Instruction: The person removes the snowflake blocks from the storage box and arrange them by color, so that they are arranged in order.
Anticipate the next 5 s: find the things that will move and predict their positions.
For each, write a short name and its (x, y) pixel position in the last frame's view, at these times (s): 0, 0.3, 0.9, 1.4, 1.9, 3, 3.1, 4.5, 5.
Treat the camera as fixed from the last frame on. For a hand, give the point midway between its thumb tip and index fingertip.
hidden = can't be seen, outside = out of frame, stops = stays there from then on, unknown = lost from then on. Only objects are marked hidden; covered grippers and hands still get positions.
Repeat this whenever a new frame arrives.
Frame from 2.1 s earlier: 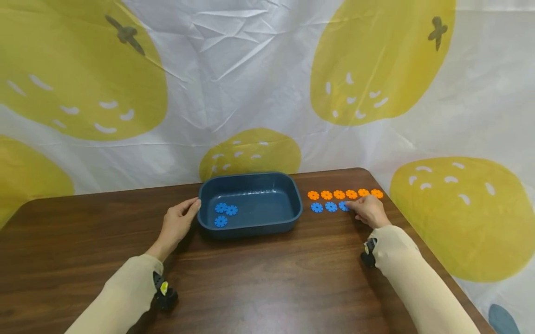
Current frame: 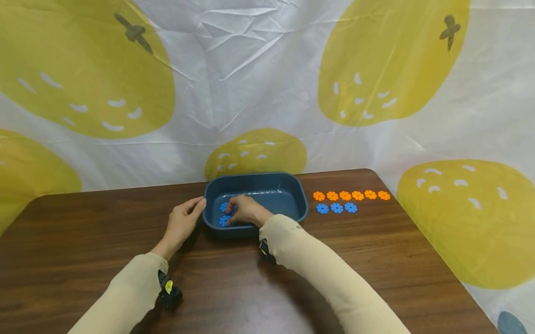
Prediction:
blue snowflake block: (225, 221) (225, 221) (225, 220) (225, 219) (228, 210) (292, 184) (304, 183) (364, 206) (364, 206)
right hand: (233, 217) (233, 217) (235, 218) (235, 215) (241, 208) (300, 184) (310, 184) (366, 208) (367, 208)

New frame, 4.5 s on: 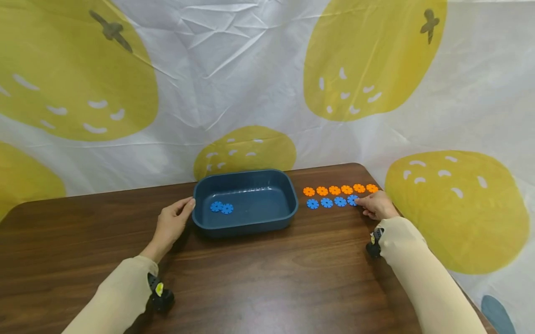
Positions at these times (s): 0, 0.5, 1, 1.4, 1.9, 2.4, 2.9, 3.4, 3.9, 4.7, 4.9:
right hand: (355, 202) (356, 203) (355, 203) (355, 203) (346, 193) (268, 182) (238, 200) (233, 206) (234, 207) (237, 207) (241, 202)

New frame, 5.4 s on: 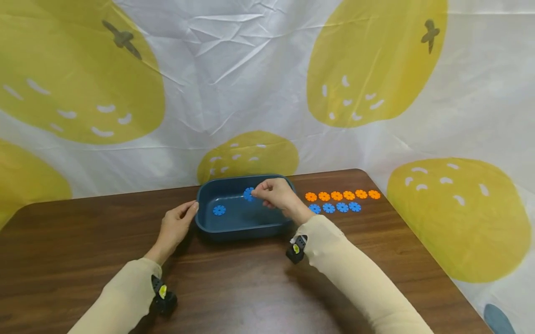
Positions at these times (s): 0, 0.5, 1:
blue snowflake block: (249, 194) (282, 185) (330, 185)
right hand: (257, 193) (288, 184) (329, 186)

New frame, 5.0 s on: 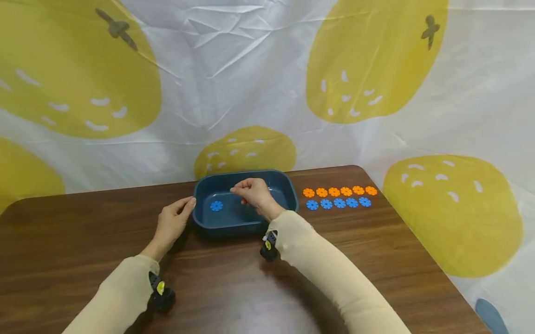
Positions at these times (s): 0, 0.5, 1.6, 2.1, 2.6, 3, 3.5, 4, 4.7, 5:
blue snowflake block: (217, 206) (217, 206) (217, 206) (217, 205) (228, 192) (250, 183) (294, 175) (359, 186) (377, 199) (376, 200)
right hand: (237, 189) (225, 200) (225, 205) (227, 205) (237, 193) (257, 184) (299, 178) (357, 188) (376, 199) (377, 200)

